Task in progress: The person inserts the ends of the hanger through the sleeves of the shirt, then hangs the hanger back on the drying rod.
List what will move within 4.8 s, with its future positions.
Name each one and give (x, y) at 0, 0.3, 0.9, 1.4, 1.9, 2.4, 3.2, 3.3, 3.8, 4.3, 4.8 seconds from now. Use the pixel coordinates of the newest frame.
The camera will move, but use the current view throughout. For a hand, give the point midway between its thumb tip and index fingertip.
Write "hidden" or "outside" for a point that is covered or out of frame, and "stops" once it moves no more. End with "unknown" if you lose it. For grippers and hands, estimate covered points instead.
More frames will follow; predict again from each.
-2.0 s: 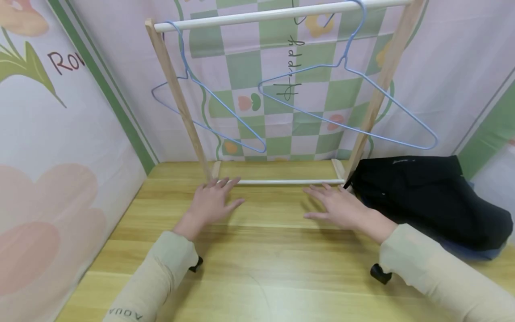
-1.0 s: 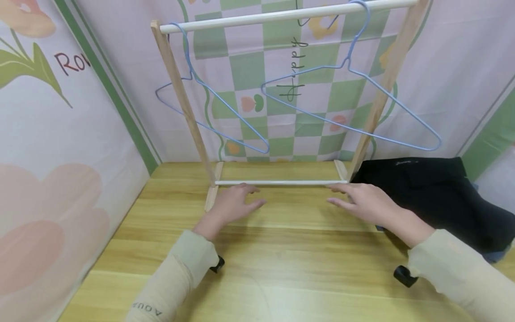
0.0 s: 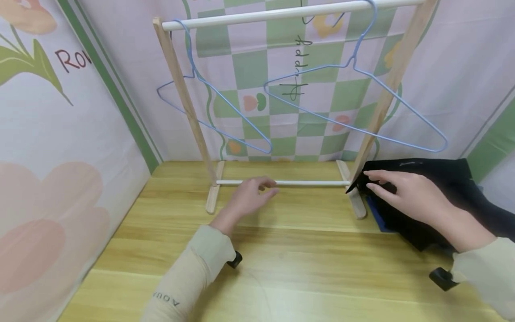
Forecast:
black button-up shirt: (443, 197) (443, 197) (443, 197) (443, 197) (443, 197) (443, 197) (443, 197) (452, 195) (457, 193) (459, 193) (461, 194)
left hand: (288, 188) (292, 184) (313, 181) (334, 183) (352, 190) (357, 191) (370, 188) (372, 189) (374, 186) (380, 184) (383, 189)
right hand: (378, 180) (391, 176) (412, 173) (433, 171) (457, 167) (463, 171) (471, 178) (471, 178) (472, 178) stops

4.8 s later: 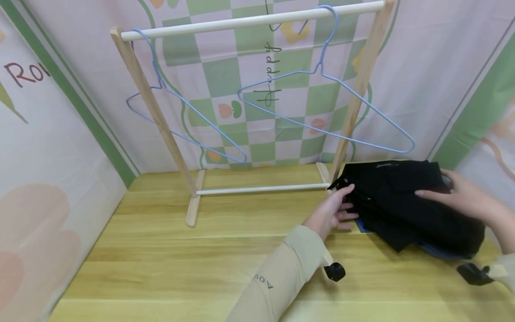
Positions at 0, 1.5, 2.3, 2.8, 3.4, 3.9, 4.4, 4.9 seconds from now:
left hand: (361, 189) (376, 203) (375, 200) (374, 199) (374, 204) (373, 203) (375, 204) (371, 201)

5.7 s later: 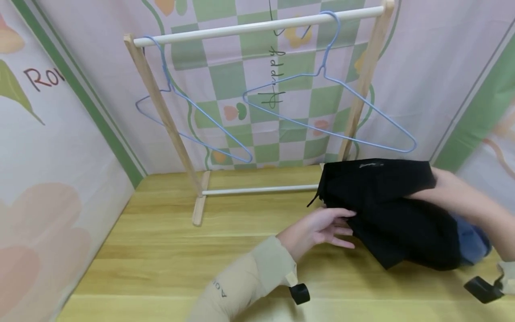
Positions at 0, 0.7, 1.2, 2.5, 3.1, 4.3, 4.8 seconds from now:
black button-up shirt: (389, 211) (346, 218) (327, 223) (283, 227) (272, 233) (275, 240) (273, 241)
left hand: (358, 210) (326, 218) (304, 220) (267, 232) (259, 244) (253, 248) (245, 260)
right hand: (413, 178) (378, 181) (350, 190) (300, 210) (287, 213) (286, 220) (290, 224)

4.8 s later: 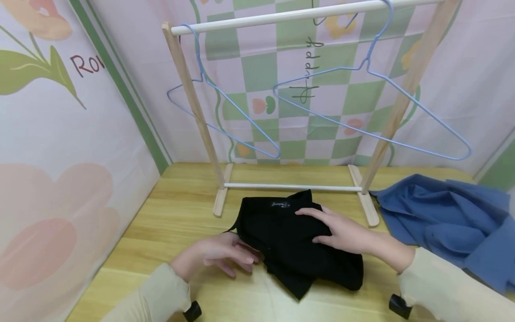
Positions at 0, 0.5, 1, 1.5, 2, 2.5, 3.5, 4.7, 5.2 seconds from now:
black button-up shirt: (296, 242) (298, 242) (299, 242) (299, 242) (297, 242) (296, 241) (298, 241) (299, 234) (301, 227)
left hand: (265, 258) (241, 228) (247, 209) (252, 215) (253, 225) (252, 224) (256, 220) (253, 214) (253, 217)
right hand: (315, 226) (318, 225) (322, 221) (334, 210) (338, 230) (333, 215) (339, 221) (349, 202) (355, 198)

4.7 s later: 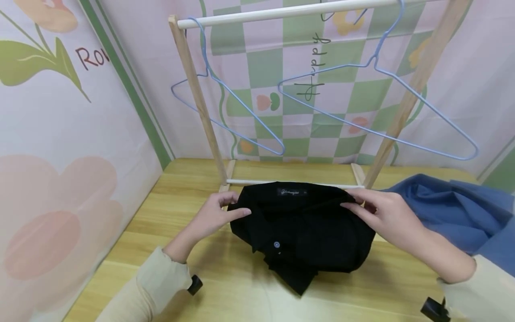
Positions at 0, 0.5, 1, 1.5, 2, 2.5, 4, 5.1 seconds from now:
black button-up shirt: (303, 232) (304, 224) (301, 220) (303, 215) (299, 239) (296, 242) (296, 243) (295, 235)
left hand: (256, 211) (256, 214) (251, 208) (246, 197) (254, 204) (252, 201) (254, 205) (249, 191)
right hand: (353, 200) (360, 197) (363, 182) (367, 171) (352, 201) (343, 211) (336, 202) (345, 192)

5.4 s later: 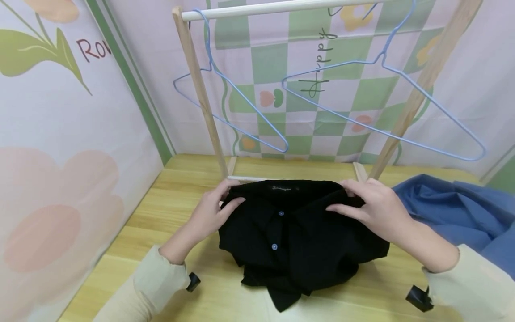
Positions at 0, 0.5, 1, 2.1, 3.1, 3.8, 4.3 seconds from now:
black button-up shirt: (298, 236) (300, 241) (299, 240) (301, 235) (298, 243) (296, 236) (303, 226)
left hand: (253, 194) (255, 197) (255, 193) (254, 201) (263, 198) (251, 188) (245, 182)
right hand: (347, 202) (355, 212) (350, 215) (361, 197) (370, 205) (384, 217) (397, 195)

